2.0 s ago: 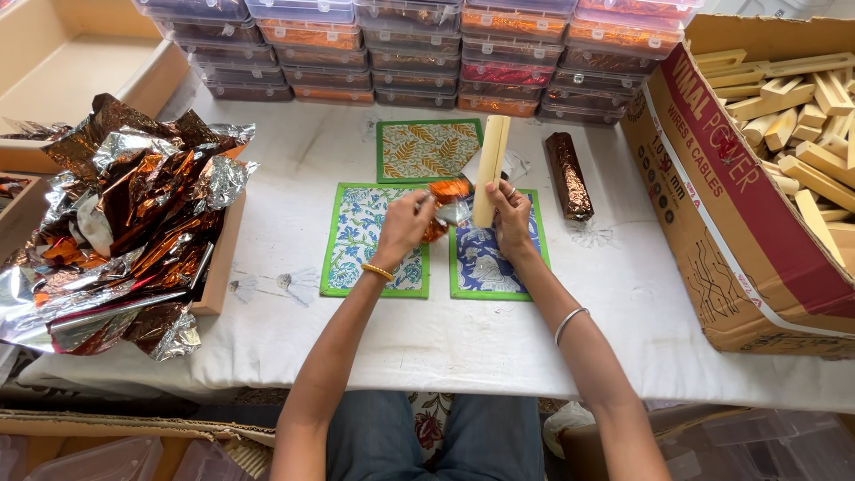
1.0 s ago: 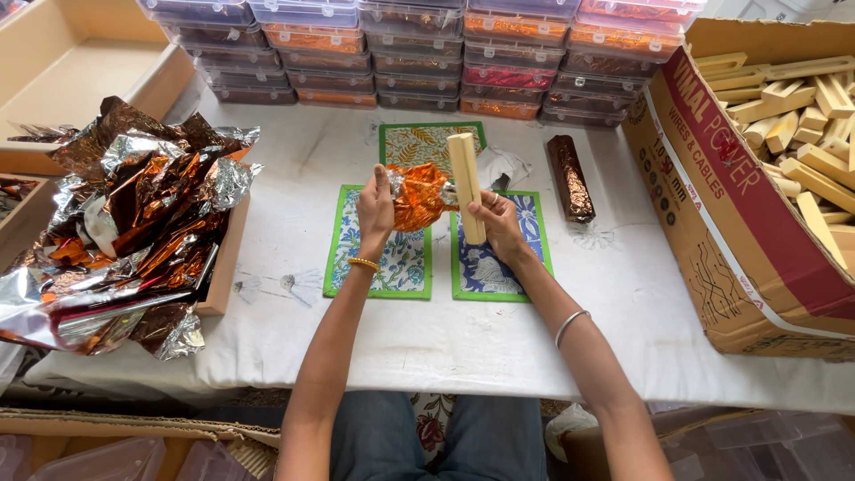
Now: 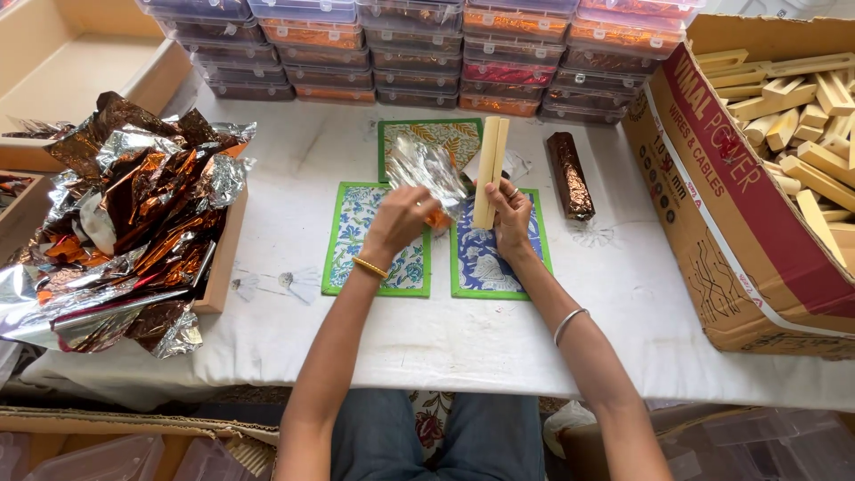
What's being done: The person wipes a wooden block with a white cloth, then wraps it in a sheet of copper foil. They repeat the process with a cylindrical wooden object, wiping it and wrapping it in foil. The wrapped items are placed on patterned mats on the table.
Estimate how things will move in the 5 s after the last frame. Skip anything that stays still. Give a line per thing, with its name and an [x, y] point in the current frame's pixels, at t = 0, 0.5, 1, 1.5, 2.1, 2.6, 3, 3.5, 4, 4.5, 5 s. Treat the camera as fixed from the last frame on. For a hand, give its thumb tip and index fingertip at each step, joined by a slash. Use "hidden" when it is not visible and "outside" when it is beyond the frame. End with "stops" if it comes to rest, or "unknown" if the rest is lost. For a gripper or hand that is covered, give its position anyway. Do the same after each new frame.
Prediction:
pale wooden block: [490, 172] [454, 181] [461, 196] [451, 216] [460, 236] [451, 234] [451, 234] [451, 234] [438, 243] [434, 242] [456, 245]
copper and silver foil sheet: [427, 176] [456, 228] [452, 239] [452, 244] [458, 246] [460, 223] [456, 212] stops
left hand: [424, 204]/[432, 204] [431, 242]/[449, 235] [427, 270]/[434, 267] [440, 226]/[430, 181] [450, 221]/[427, 202] [430, 208]/[423, 200] [419, 188]/[413, 196] [431, 197]/[416, 195] [430, 181]/[412, 177] [390, 147]/[391, 143] [450, 227]/[435, 207]
right hand: [487, 187]/[482, 178] [465, 208]/[472, 180] [468, 220]/[477, 191] [467, 237]/[464, 205] [470, 209]/[480, 202] [516, 170]/[520, 172] [496, 197]/[507, 193] [510, 168]/[511, 168] [440, 253]/[438, 217] [440, 260]/[434, 229] [505, 191]/[505, 188]

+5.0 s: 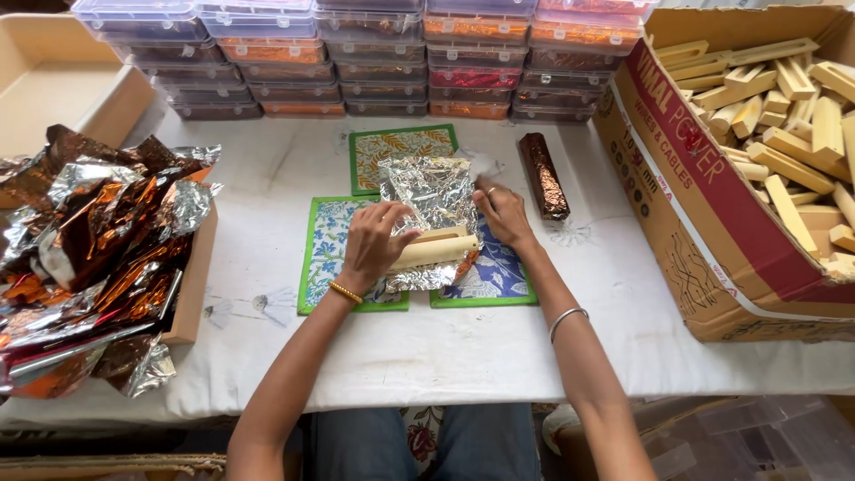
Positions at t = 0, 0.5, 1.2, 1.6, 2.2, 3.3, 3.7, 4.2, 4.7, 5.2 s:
pale wooden block: [432, 249] [427, 245] [421, 196] [417, 173] [413, 192] [421, 184] [420, 186] [422, 187] [424, 188] [439, 189]
copper and silver foil sheet: [429, 218] [429, 218] [426, 232] [434, 232] [439, 232] [434, 249] [436, 247] [440, 173] [443, 196] [447, 239]
left hand: [422, 231]/[406, 213] [432, 251]/[421, 229] [463, 325]/[483, 273] [465, 324]/[486, 272] [467, 321]/[487, 273] [412, 172]/[396, 149] [410, 194]/[396, 177] [403, 185]/[391, 165] [405, 194]/[407, 181] [413, 200]/[414, 182]
right hand: [476, 191]/[477, 188] [433, 257]/[422, 222] [436, 207]/[434, 183] [430, 181]/[429, 160] [431, 201]/[422, 175] [432, 196]/[434, 169] [432, 199]/[435, 171] [452, 190]/[446, 171] [440, 179]/[436, 180] [454, 173]/[458, 158]

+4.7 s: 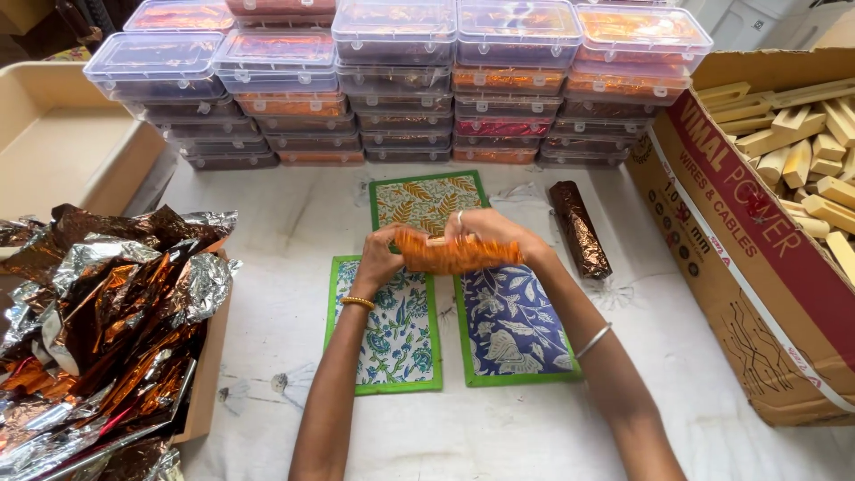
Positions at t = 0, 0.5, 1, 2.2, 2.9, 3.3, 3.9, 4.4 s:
pale wooden block: [438, 243] [455, 245] [457, 246] [453, 248] hidden hidden hidden [456, 252]
copper and silver foil sheet: [460, 254] [464, 302] [455, 277] [475, 287] [469, 251] [467, 242] [459, 243] [455, 291]
left hand: [418, 250]/[421, 236] [427, 258]/[428, 239] [426, 255]/[422, 238] [430, 258]/[415, 236] [420, 261]/[423, 235] [410, 261]/[413, 230] [418, 261]/[421, 236] [429, 266]/[428, 244]
right hand: [457, 239]/[452, 238] [473, 234]/[477, 217] [481, 258]/[476, 235] [466, 284]/[462, 263] [484, 241]/[503, 209] [501, 237]/[511, 224] [506, 233]/[504, 219] [482, 305]/[482, 297]

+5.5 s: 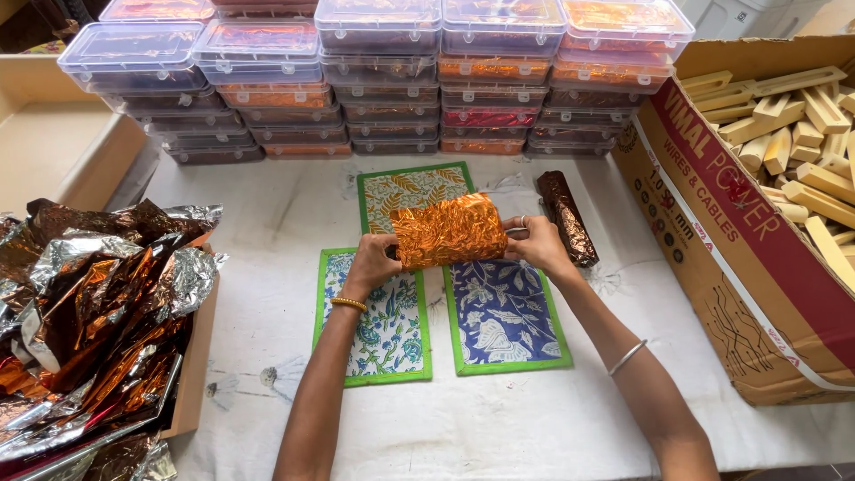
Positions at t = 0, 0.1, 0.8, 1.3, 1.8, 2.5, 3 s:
copper and silver foil sheet: [449, 231] [448, 230] [460, 274] [453, 245] [450, 245] [452, 262] [444, 276]
left hand: [400, 256]/[402, 257] [401, 256]/[401, 256] [418, 267]/[422, 242] [418, 259]/[410, 244] [414, 255]/[410, 235] [414, 258]/[419, 242] [421, 259]/[416, 239]
right hand: [499, 237]/[499, 229] [499, 236]/[499, 228] [470, 274]/[472, 268] [497, 253]/[491, 237] [489, 254]/[491, 237] [480, 252]/[473, 241] [444, 292]/[445, 283]

